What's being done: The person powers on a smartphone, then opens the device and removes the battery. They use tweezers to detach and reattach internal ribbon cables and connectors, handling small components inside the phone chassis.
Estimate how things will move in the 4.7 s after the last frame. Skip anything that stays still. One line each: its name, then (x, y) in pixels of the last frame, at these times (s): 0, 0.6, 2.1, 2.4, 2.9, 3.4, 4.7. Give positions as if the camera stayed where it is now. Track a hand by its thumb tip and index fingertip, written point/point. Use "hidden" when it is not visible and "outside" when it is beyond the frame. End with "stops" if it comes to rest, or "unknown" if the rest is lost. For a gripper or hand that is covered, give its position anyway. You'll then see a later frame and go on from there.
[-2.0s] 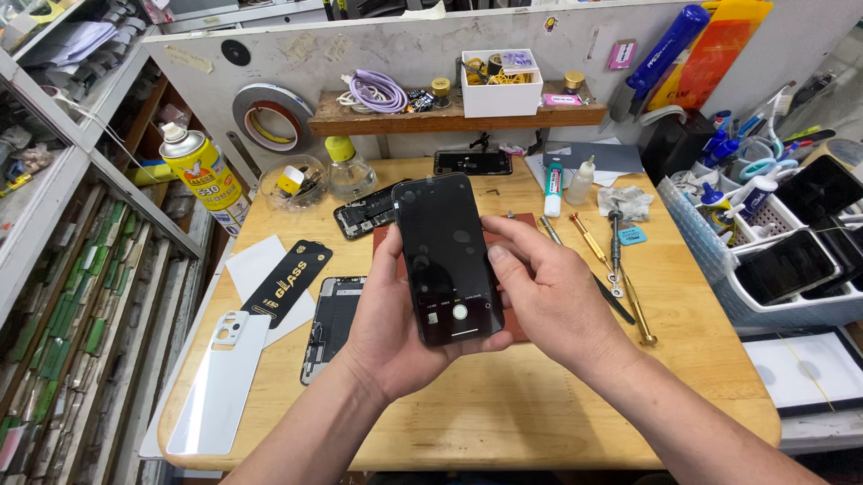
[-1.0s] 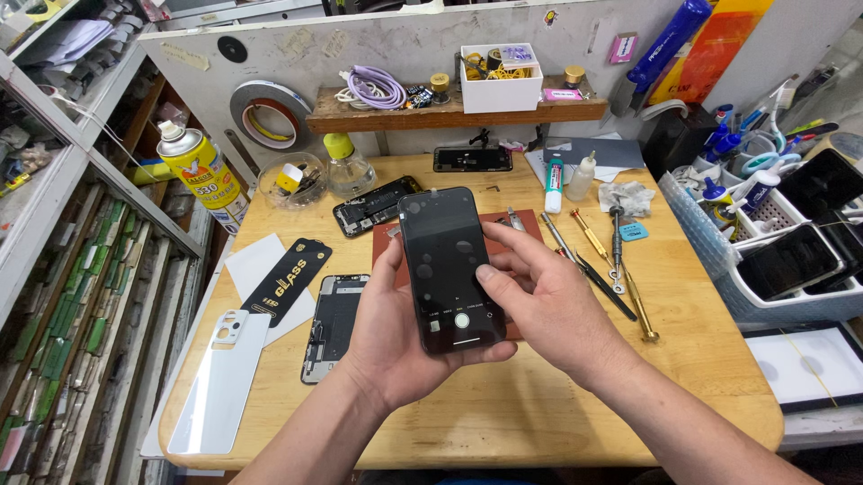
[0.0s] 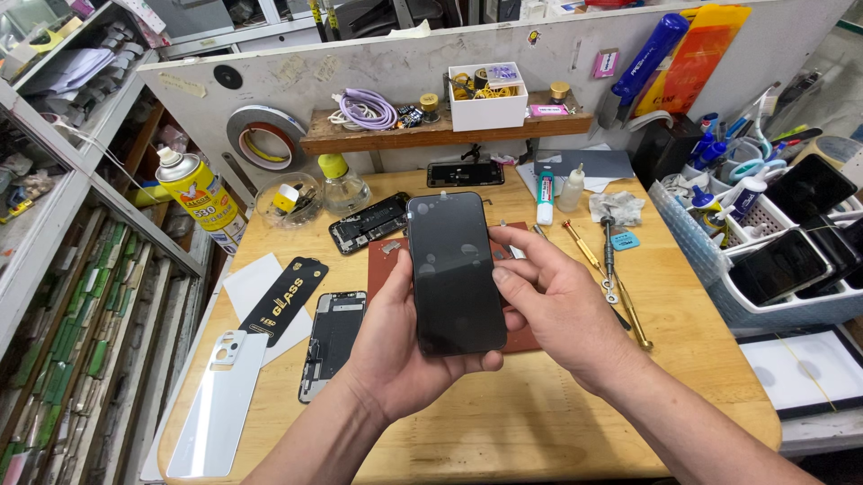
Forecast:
black smartphone: (456, 275) (453, 278) (445, 289) (445, 289) (444, 287) (444, 288) (423, 285)
left hand: (400, 249)/(489, 264) (403, 248)/(483, 263) (393, 247)/(486, 259) (392, 246)/(488, 257) (390, 244)/(482, 256) (392, 247)/(481, 257) (384, 279)/(443, 286)
right hand: (500, 275)/(490, 234) (494, 276)/(481, 237) (485, 284)/(469, 244) (485, 284)/(469, 246) (485, 283)/(469, 244) (485, 285)/(469, 243) (444, 340)/(455, 252)

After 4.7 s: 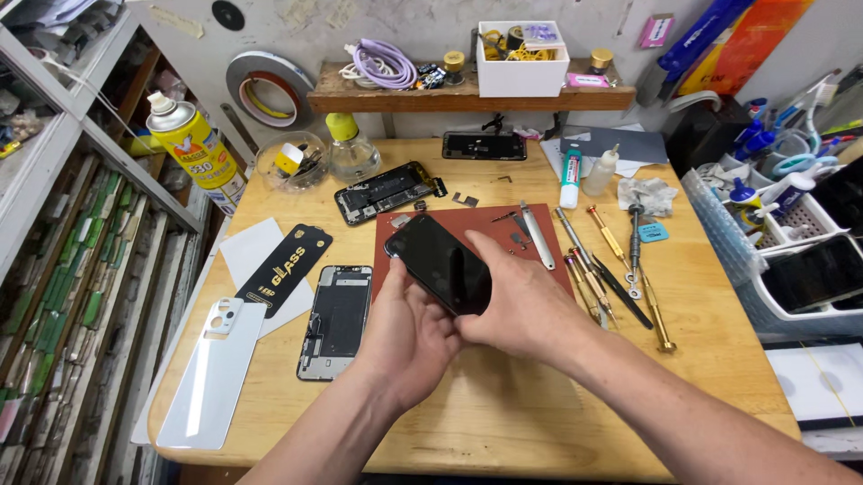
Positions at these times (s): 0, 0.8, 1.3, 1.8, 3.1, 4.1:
black smartphone: (441, 265) (454, 281) (453, 276) (452, 273) stops
left hand: (399, 256)/(461, 266) (431, 316)/(426, 242) (423, 234)/(416, 238) (418, 218)/(433, 229) (399, 206)/(427, 219) (400, 204)/(427, 222)
right hand: (462, 326)/(477, 231) (491, 307)/(458, 241) (513, 226)/(520, 207) (500, 313)/(505, 279) (441, 316)/(438, 293) (448, 320)/(441, 292)

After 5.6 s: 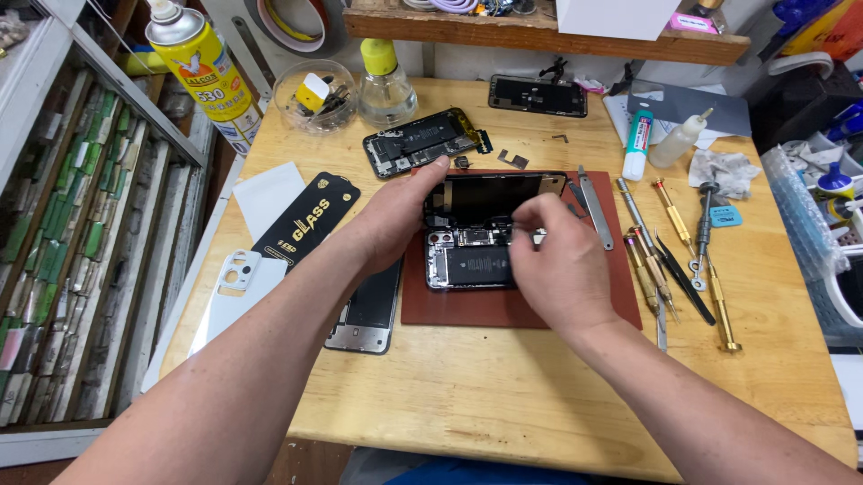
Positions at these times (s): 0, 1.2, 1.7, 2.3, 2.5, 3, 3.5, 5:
right hand: (517, 229)/(522, 216) (504, 246)/(503, 229) (511, 249)/(504, 233) (511, 251)/(494, 229) stops

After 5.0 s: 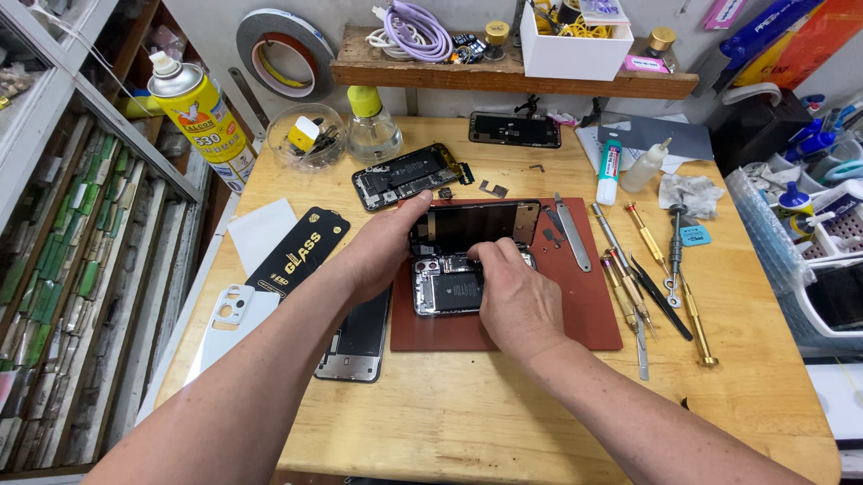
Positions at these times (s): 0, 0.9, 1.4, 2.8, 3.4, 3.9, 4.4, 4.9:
flat metal pry tool: (642, 342) (642, 342) (652, 335) (598, 326) (529, 309) (518, 309) hidden hidden
right hand: (493, 276)/(475, 256) (630, 334)/(655, 308) (650, 358)/(665, 301) (558, 293)/(558, 281) (529, 311)/(519, 306) (526, 315)/(504, 305) (528, 310)/(505, 312) (525, 310)/(505, 313)

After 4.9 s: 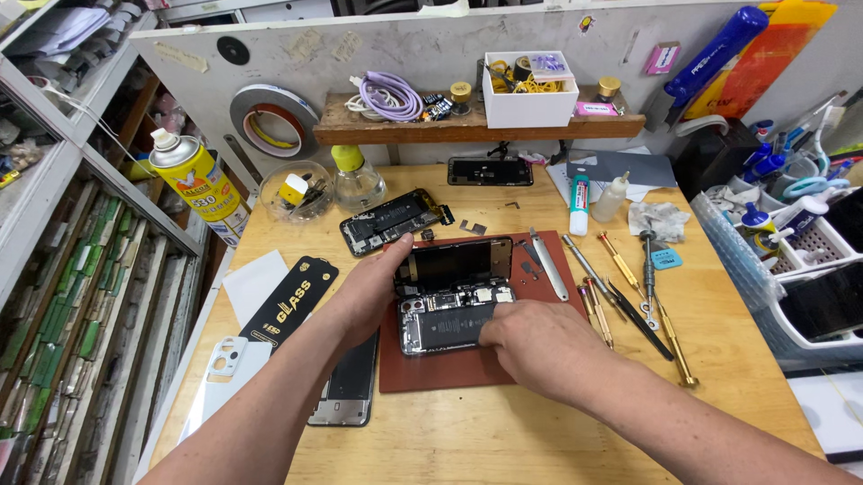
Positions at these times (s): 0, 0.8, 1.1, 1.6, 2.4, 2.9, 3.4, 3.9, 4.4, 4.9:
flat metal pry tool: hidden hidden (497, 344) (496, 345) (508, 337) (503, 332) stops
right hand: (510, 342)/(492, 346) (505, 347)/(487, 340) (499, 346)/(495, 342) (500, 349)/(497, 341) (502, 342)/(493, 320) (501, 335)/(495, 316) (502, 334)/(496, 315) (493, 327)/(496, 301) stops

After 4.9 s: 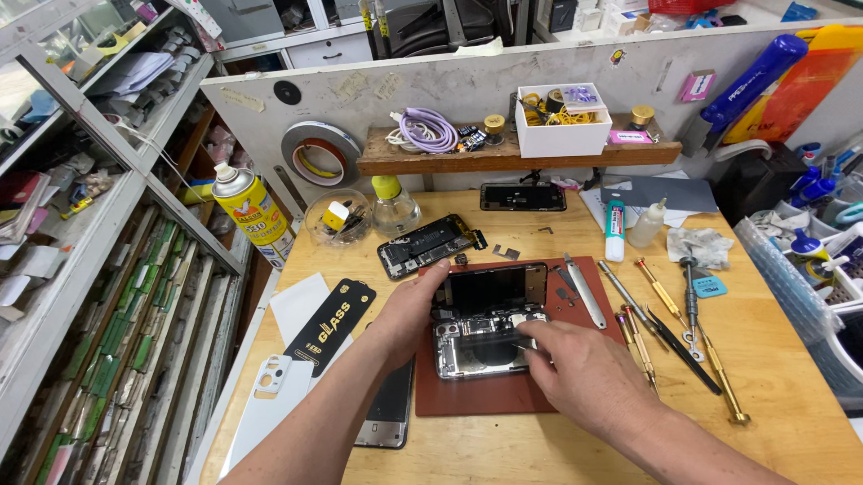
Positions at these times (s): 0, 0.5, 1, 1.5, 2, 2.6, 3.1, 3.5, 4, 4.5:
flat metal pry tool: (537, 353) (537, 353) (537, 350) (532, 350) (533, 342) stops
right hand: (532, 357)/(525, 328) (531, 354)/(522, 326) (532, 356)/(523, 327) (528, 354)/(519, 333) (531, 348)/(523, 328) (532, 349)/(522, 324) (532, 349)/(522, 325) (529, 350)/(519, 322) stops

